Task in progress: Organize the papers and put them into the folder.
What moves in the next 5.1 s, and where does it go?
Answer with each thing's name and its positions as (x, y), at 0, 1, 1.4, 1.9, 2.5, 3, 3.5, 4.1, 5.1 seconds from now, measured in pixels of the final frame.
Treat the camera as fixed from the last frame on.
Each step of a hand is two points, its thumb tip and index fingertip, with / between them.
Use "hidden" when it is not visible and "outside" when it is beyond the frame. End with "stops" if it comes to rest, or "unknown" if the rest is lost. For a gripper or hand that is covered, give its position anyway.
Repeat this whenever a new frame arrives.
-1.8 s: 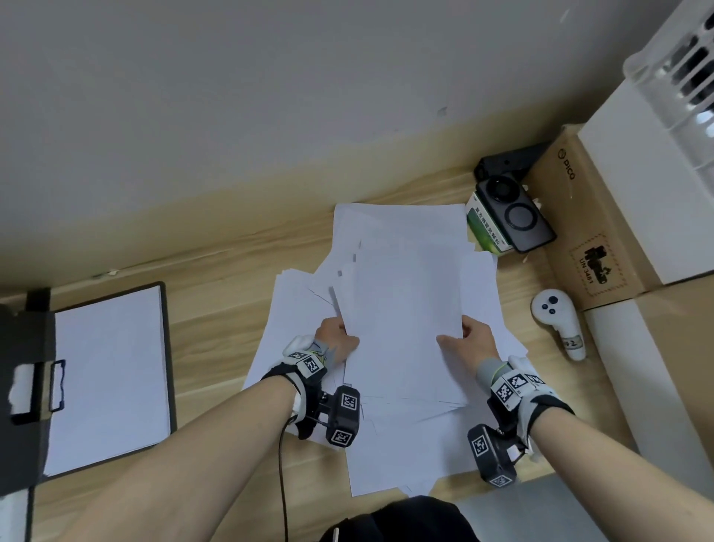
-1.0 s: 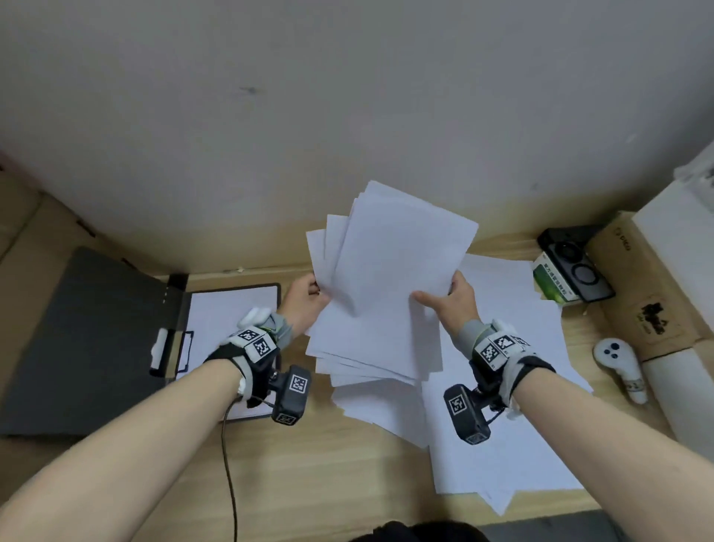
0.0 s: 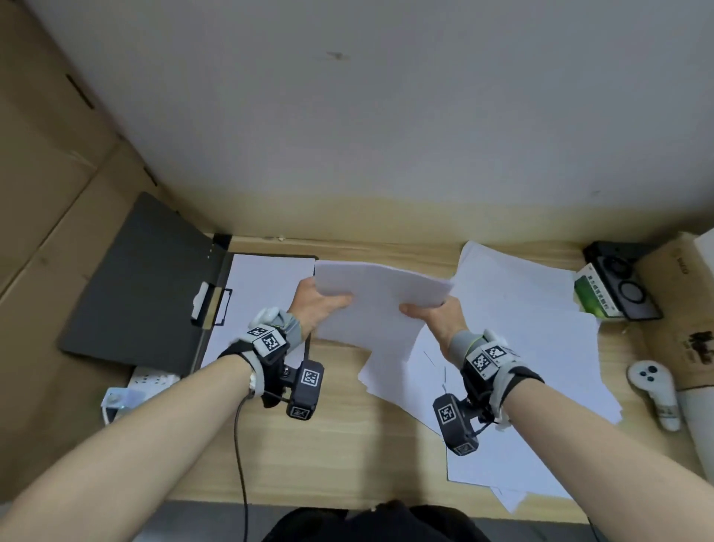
stack of white paper sheets: (377, 304) (304, 302) (277, 309) (257, 312) (267, 314) stops
stack of white paper sheets: hidden hidden hidden hidden hidden hidden (508, 394) (524, 381) (487, 365)
left hand: (353, 297)/(348, 283) (244, 309)/(239, 314) (222, 307)/(209, 314) (210, 321)/(213, 329) (253, 294)/(245, 277) (394, 333)/(395, 337) (457, 373)/(456, 358) (458, 358)/(451, 346) (431, 352)/(427, 346)
right hand: (400, 309)/(408, 293) (321, 305)/(329, 306) (294, 309)/(304, 313) (274, 311)/(286, 313) (369, 330)/(363, 325) (490, 381)/(487, 376) (536, 404)/(551, 379) (567, 392)/(568, 387) (543, 376)/(562, 373)

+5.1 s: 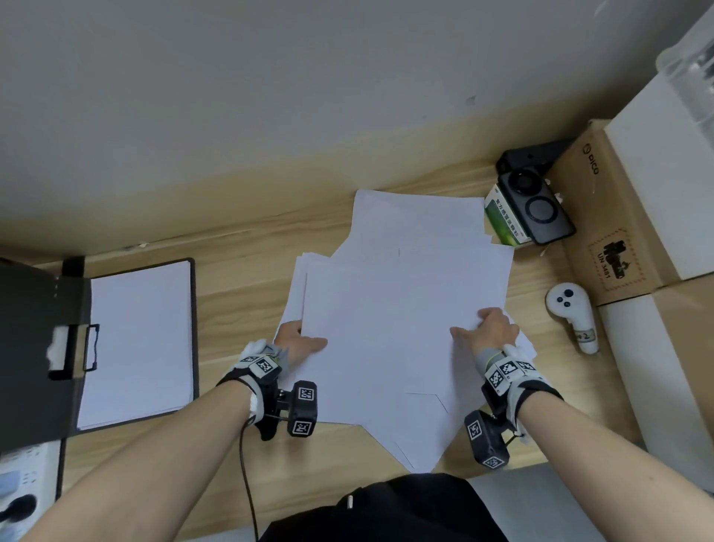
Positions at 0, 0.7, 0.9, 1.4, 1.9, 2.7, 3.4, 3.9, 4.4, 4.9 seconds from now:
stack of white paper sheets: (390, 335) (352, 348) (357, 336) (379, 334) (389, 345) (437, 328) (323, 262) (258, 330) (250, 326) (258, 322)
left hand: (324, 341)/(321, 334) (307, 342)/(312, 328) (298, 331)/(300, 329) (319, 337)/(317, 341) (355, 356)/(358, 359) (388, 341)/(383, 331) (280, 298)/(275, 279) (218, 336)/(219, 319) (214, 336)/(208, 313) (224, 348)/(222, 332)
right hand: (454, 330)/(476, 320) (401, 318)/(405, 297) (417, 306)/(415, 308) (442, 318)/(434, 320) (416, 345)/(417, 343) (475, 338)/(497, 325) (370, 280)/(373, 263) (297, 316)/(301, 300) (286, 318)/(296, 290) (286, 332)/(290, 313)

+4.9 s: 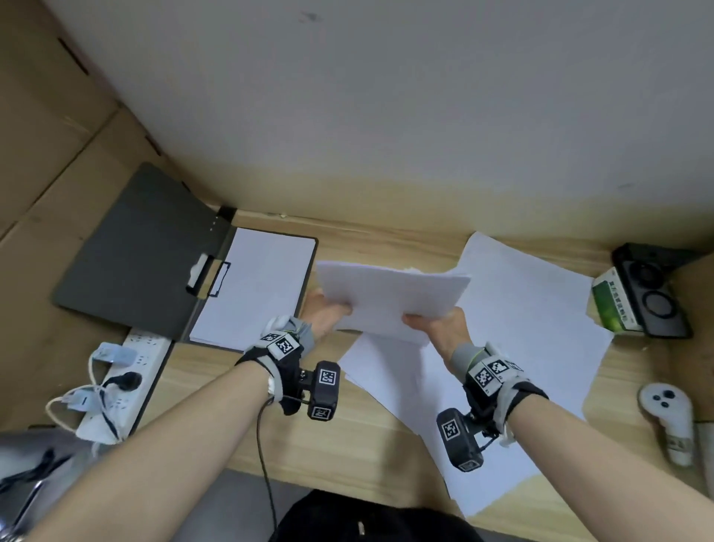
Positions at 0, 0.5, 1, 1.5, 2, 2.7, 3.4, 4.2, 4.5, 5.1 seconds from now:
stack of white paper sheets: (387, 301) (362, 289) (293, 289) (263, 290) (259, 288) stops
stack of white paper sheets: hidden hidden hidden hidden hidden (516, 314) (526, 307) (528, 291) (534, 301) (531, 286)
left hand: (348, 312)/(349, 299) (320, 298)/(321, 288) (220, 284)/(208, 276) (167, 262)/(179, 274) (224, 270)/(220, 274) (391, 311)/(393, 309) (442, 316)/(448, 317) (447, 286)/(448, 274) (470, 286)/(463, 278) (458, 286)/(469, 283)
right hand: (405, 318)/(414, 304) (375, 297)/(384, 293) (305, 291)/(315, 292) (272, 291)/(288, 296) (292, 291)/(294, 290) (497, 375)/(496, 372) (539, 325)/(558, 310) (581, 319)/(580, 322) (588, 344)/(574, 337) (568, 318)/(572, 313)

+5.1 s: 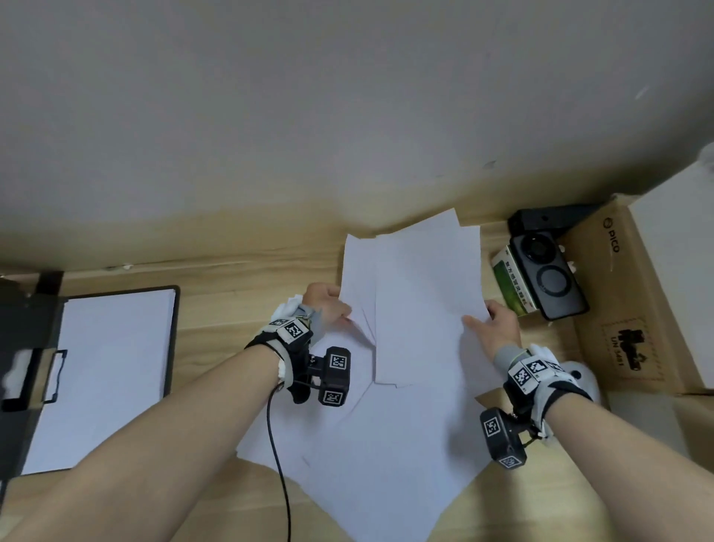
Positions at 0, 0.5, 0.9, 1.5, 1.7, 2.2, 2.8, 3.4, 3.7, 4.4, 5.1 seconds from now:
stack of white paper sheets: (416, 302) (368, 268) (324, 280) (271, 437) (270, 416) (239, 353) (228, 403) (226, 392) (188, 377) (111, 379) (93, 384)
left hand: (342, 315)/(353, 312) (243, 282)/(256, 270) (192, 283)/(203, 261) (210, 405)/(224, 374) (199, 369)/(205, 357) (199, 374)/(206, 345) (188, 401)/(183, 369) (190, 425)/(185, 396) (147, 400)/(153, 381) (39, 390)/(31, 384) (42, 375)/(17, 387)
right hand: (466, 319)/(469, 313) (451, 279)/(454, 275) (406, 279)/(409, 257) (321, 421)/(335, 423) (322, 407)/(326, 398) (291, 380)/(291, 359) (269, 388)/(278, 359) (263, 405)/(267, 386) (226, 377)/(238, 366) (133, 376)/(162, 373) (121, 378)/(136, 374)

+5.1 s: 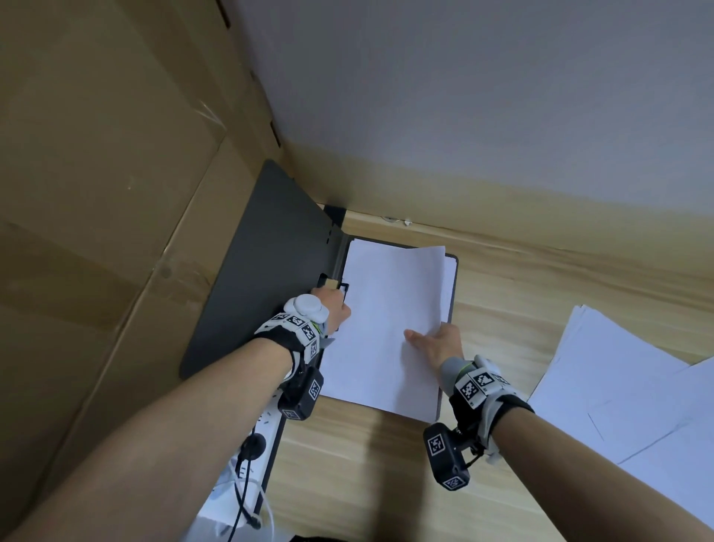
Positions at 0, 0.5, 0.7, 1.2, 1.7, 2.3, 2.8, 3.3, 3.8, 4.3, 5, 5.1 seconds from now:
stack of white paper sheets: hidden outside outside outside outside (709, 499) outside outside outside outside (642, 377) (611, 376)
left hand: (337, 304)/(330, 311) (376, 307)/(372, 292) (446, 326)/(446, 309) (622, 416)/(616, 395) (665, 447)/(633, 421) (648, 448)/(633, 434) (703, 376)/(667, 347) (709, 395)/(689, 359) outside (684, 396)/(681, 373) (577, 379)/(571, 363) (548, 376)/(538, 359)
right hand: (407, 332)/(418, 333) (514, 373)/(514, 368) (592, 419)/(588, 411) outside outside outside outside outside outside outside (650, 394)/(652, 383) (624, 389)/(627, 382)

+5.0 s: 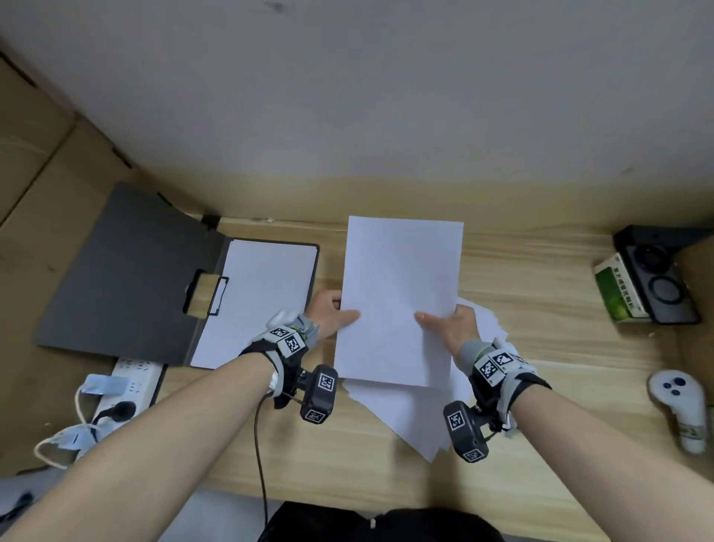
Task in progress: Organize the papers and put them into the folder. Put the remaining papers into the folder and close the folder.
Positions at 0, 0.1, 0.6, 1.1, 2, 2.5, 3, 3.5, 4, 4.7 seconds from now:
stack of white paper sheets: (399, 302) (382, 306) (280, 301) (263, 303) stops
stack of white paper sheets: (424, 397) (424, 397) (424, 397) (424, 397) (424, 397) (424, 397) (416, 367) (394, 368) (367, 367) (375, 278)
left hand: (360, 313)/(361, 303) (343, 314)/(343, 305) (222, 311)/(222, 311) (224, 291)/(222, 300) (238, 289)/(230, 272) (370, 338)/(369, 331) (370, 354)/(373, 354) (353, 353)/(357, 344) (344, 360)/(341, 347) (348, 286)/(350, 264)
right hand: (418, 317)/(424, 311) (401, 317)/(407, 312) (304, 313)/(315, 312) (291, 314)/(301, 315) (348, 319)/(345, 316) (486, 379)/(500, 373) (456, 376)/(462, 378) (434, 371)/(440, 362) (413, 364)/(424, 355) (414, 281)/(423, 276)

